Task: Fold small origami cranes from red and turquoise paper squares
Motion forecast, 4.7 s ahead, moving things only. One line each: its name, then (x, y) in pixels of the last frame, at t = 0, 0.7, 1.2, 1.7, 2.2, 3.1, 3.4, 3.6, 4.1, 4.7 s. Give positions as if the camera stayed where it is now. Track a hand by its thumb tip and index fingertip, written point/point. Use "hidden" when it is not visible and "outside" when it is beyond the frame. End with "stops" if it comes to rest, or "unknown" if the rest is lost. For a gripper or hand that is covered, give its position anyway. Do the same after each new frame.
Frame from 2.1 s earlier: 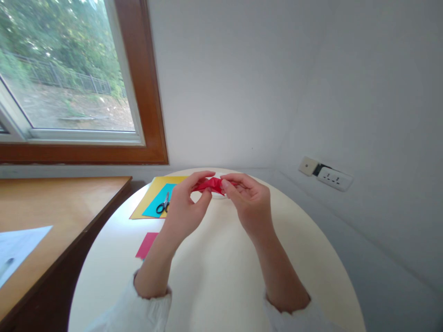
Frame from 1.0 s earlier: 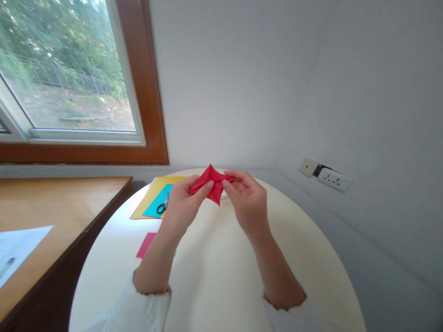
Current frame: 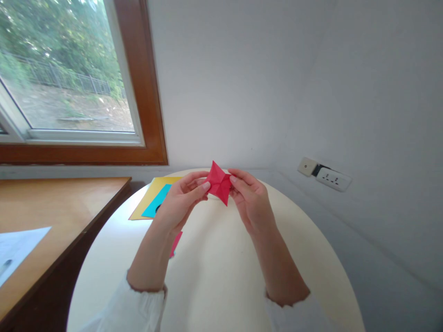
red folded origami paper: (219, 184) (214, 186) (217, 181) (218, 181) (211, 177) (217, 183) (216, 185) (216, 186) (211, 182) (213, 181)
left hand: (214, 183)/(214, 175) (211, 177)/(209, 181) (206, 175)/(207, 171) (209, 180)/(208, 177) (203, 175)/(202, 173) (216, 181)/(208, 181) (219, 184)/(209, 182) (217, 184)/(209, 184) (216, 182)/(205, 169) (216, 182)/(212, 175)
right hand: (230, 176)/(228, 172) (222, 179)/(222, 178) (229, 176)/(225, 175) (226, 176)/(221, 178) (217, 183)/(219, 172) (213, 186)/(227, 183) (215, 188)/(227, 188) (216, 188)/(226, 188) (212, 188)/(219, 175) (216, 185)/(214, 176)

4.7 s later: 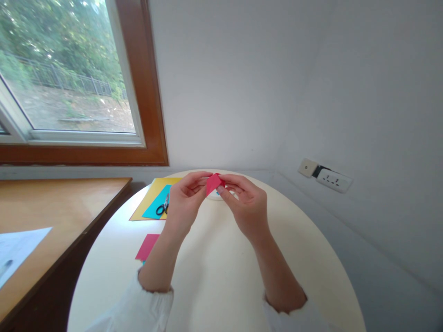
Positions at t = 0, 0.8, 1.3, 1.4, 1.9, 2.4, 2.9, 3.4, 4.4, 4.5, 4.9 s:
red folded origami paper: (214, 183) (215, 184) (214, 187) (214, 188) (215, 189) (221, 181) (223, 179) (225, 180) (220, 177) (219, 176) (222, 181)
left hand: (217, 183)/(213, 176) (216, 181)/(207, 180) (218, 185)/(212, 178) (217, 185)/(211, 181) (214, 187)/(212, 185) (213, 183)/(211, 181) (216, 185)/(214, 184) (225, 187)/(221, 186) (216, 184)/(215, 187) stops
right hand: (217, 186)/(215, 177) (220, 186)/(219, 183) (218, 188)/(216, 181) (217, 189)/(216, 181) (217, 187)/(218, 184) (224, 183)/(226, 179) (225, 180)/(226, 178) (227, 178)/(226, 177) (227, 179)/(223, 174) stops

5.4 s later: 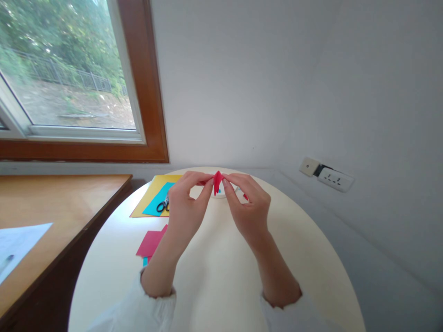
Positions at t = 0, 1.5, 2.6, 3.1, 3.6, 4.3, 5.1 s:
red folded origami paper: (217, 181) (213, 180) (219, 183) (219, 184) (219, 182) (223, 183) (226, 183)
left hand: (212, 180)/(217, 181) (213, 176)/(206, 175) (222, 180)/(218, 182) (219, 181)/(216, 184) (223, 184)/(219, 186) (225, 189)/(222, 187) (228, 191)/(224, 198)
right hand: (227, 181)/(220, 179) (222, 184)/(212, 179) (224, 179)/(225, 180) (222, 179)/(223, 174) (222, 180)/(223, 178) (224, 179)/(225, 179) (232, 176)/(229, 180)

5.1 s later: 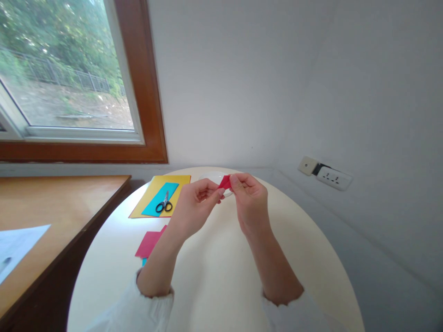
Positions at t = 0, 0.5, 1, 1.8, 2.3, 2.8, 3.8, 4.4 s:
red folded origami paper: (225, 183) (217, 189) (213, 184) (217, 185) (219, 184) (217, 187) (215, 187) (219, 177)
left hand: (227, 190)/(224, 198) (220, 183)/(217, 195) (213, 177)/(211, 187) (218, 179)/(215, 186) (222, 184)/(218, 180) (220, 184)/(215, 186) (212, 184)/(218, 184) (217, 183)/(218, 181)
right hand: (231, 175)/(228, 180) (219, 181)/(217, 178) (217, 187)/(216, 177) (220, 184)/(219, 179) (222, 182)/(220, 178) (219, 183)/(218, 182) stops

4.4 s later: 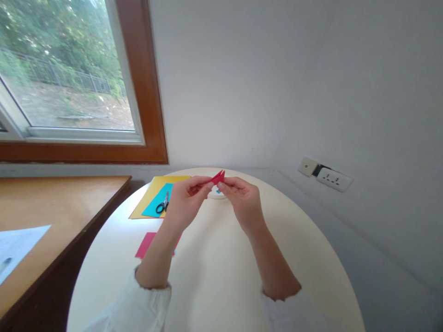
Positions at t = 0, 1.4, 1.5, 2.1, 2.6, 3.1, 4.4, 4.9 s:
red folded origami paper: (218, 178) (215, 183) (215, 184) (216, 183) (215, 182) (219, 187) (218, 183) (204, 171)
left hand: (216, 184)/(217, 182) (215, 183)/(216, 181) (214, 184)/(216, 182) (217, 186)/(211, 183) (218, 185)/(217, 186) (221, 191)/(218, 188) (206, 177)/(206, 172) (189, 170)/(188, 165)
right hand: (217, 183)/(217, 180) (219, 184)/(216, 181) (221, 184)/(217, 183) (218, 183)/(219, 182) (217, 184)/(225, 180) (218, 182)/(219, 187) (230, 176)/(224, 184) (240, 182)/(239, 153)

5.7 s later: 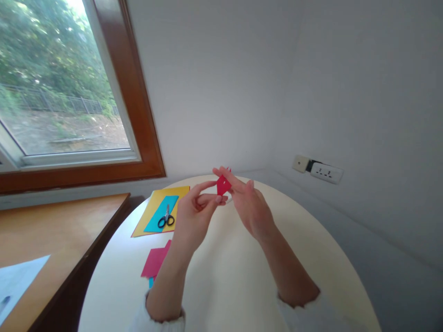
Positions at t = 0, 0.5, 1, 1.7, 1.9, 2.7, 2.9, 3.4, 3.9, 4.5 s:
red folded origami paper: (223, 185) (219, 186) (216, 185) (215, 183) (219, 184) (219, 192) (216, 194) (220, 191) stops
left hand: (223, 195)/(218, 184) (222, 197)/(215, 191) (221, 194)/(211, 191) (212, 194)/(214, 178) (214, 196)/(221, 179) (207, 200)/(212, 202) (205, 200)/(210, 202) (223, 197)/(216, 193) (219, 194)/(216, 195) (219, 196)/(220, 196)
right hand: (251, 179)/(218, 169) (276, 163)/(252, 154) (278, 163)/(255, 155) (273, 164)/(254, 158) (275, 163)/(257, 157) (224, 204)/(219, 194) (220, 205)/(217, 196) (222, 200)/(219, 194) (221, 193)/(219, 194) (222, 191)/(221, 193)

